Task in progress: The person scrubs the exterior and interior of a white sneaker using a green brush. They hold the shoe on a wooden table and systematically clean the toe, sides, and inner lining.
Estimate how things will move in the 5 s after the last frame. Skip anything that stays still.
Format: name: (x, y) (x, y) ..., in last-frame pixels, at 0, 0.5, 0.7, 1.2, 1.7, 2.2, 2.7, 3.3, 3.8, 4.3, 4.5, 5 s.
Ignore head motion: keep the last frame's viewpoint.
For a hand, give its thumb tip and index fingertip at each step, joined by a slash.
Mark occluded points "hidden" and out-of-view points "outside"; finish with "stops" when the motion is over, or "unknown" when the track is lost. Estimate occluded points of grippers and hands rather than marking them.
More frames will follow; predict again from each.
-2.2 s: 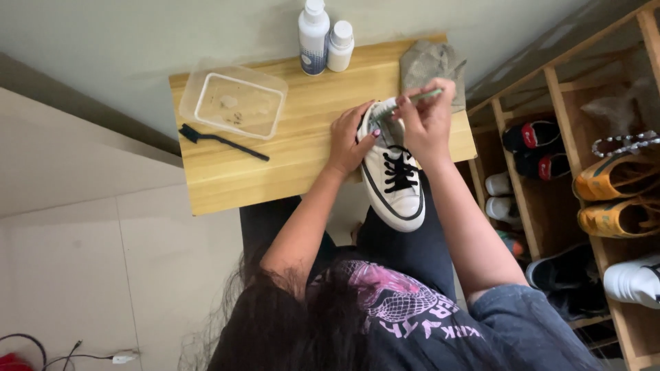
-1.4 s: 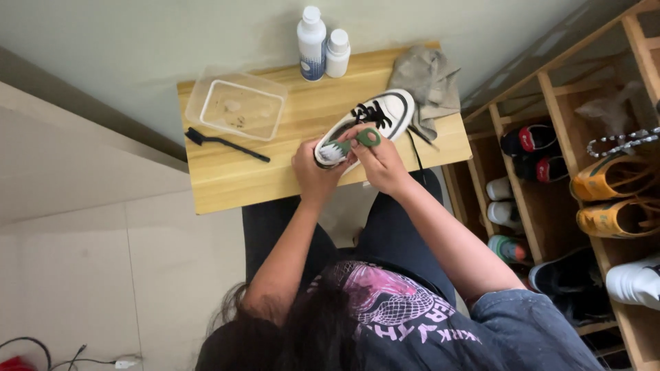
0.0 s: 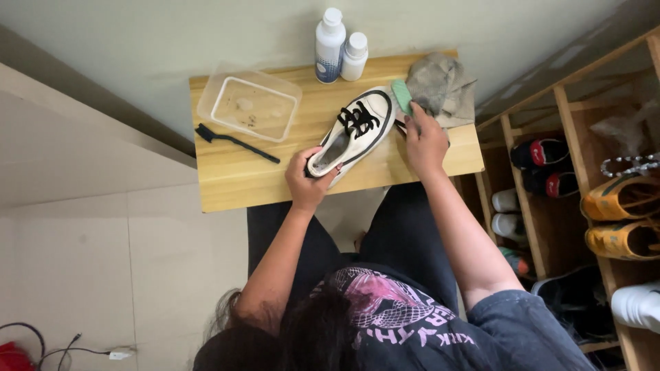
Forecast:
white sneaker with black laces: (353, 133) (354, 131) (353, 131) (363, 145) (370, 159) (369, 157) stops
green scrub brush: (405, 105) (406, 100) (408, 105) (415, 109) (410, 135) (416, 128) (422, 121) (422, 130) (419, 126) (420, 129) (422, 127) (409, 130)
left hand: (339, 165)/(320, 149) (338, 165)/(321, 150) (339, 164)/(320, 146) (353, 180)/(359, 177) (353, 194)/(365, 189) stops
right hand: (406, 125)/(406, 107) (413, 112)/(410, 100) (415, 116)/(411, 103) (426, 122)/(427, 107) (429, 151)/(427, 137) (431, 146)/(427, 133) (435, 144)/(432, 130) (433, 151)/(429, 137) (427, 148)/(424, 132) (429, 149)/(427, 135) (431, 147)/(430, 132) (421, 149)/(420, 134)

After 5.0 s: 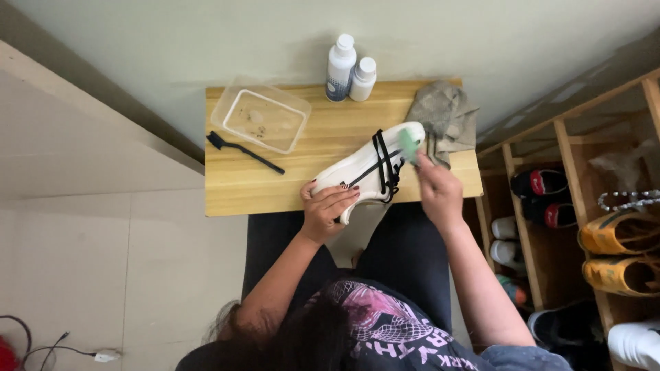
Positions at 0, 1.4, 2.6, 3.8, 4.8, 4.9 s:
right hand: (421, 170)/(421, 155) (605, 153)/(602, 159) (419, 163)/(409, 168) (603, 158)/(604, 152) (419, 165)/(422, 159) (422, 165)/(426, 159)

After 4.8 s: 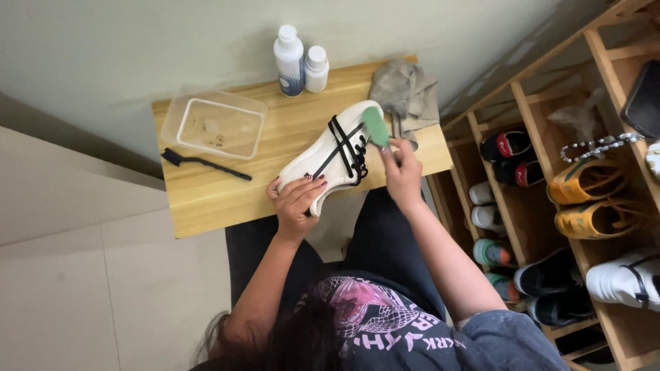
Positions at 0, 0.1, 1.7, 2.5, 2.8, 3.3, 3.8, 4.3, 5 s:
green scrub brush: (378, 133) (382, 132) hidden (372, 148) (368, 147) (407, 168) (348, 152) (382, 122) (394, 131)

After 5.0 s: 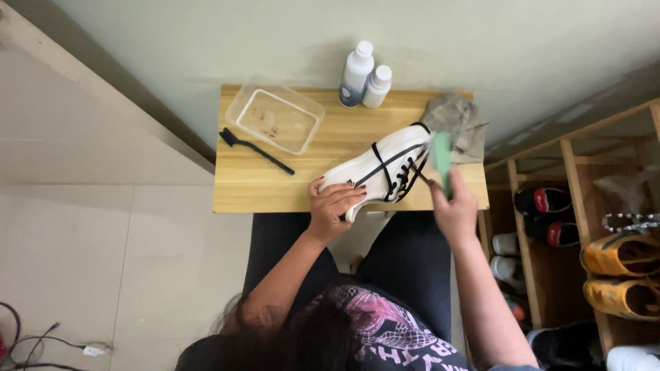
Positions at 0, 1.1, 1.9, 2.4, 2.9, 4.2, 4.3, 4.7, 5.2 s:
green scrub brush: (441, 160) hidden hidden (553, 201) (428, 193) (441, 144) (417, 144) (440, 149) (400, 157)
left hand: (360, 199)/(368, 200) (357, 204)/(366, 200) (365, 203)/(366, 201) (359, 223)/(367, 198) (364, 201)/(369, 199) stops

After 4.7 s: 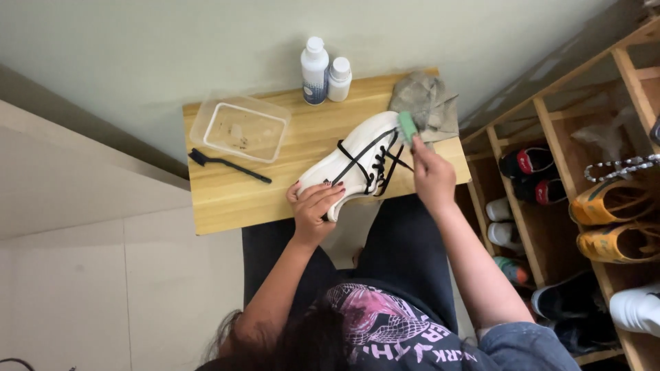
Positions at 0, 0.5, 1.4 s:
green scrub brush: (410, 132) (371, 147) (408, 127)
right hand: (413, 158)/(408, 142) (389, 168)/(383, 155) (411, 154)/(404, 138)

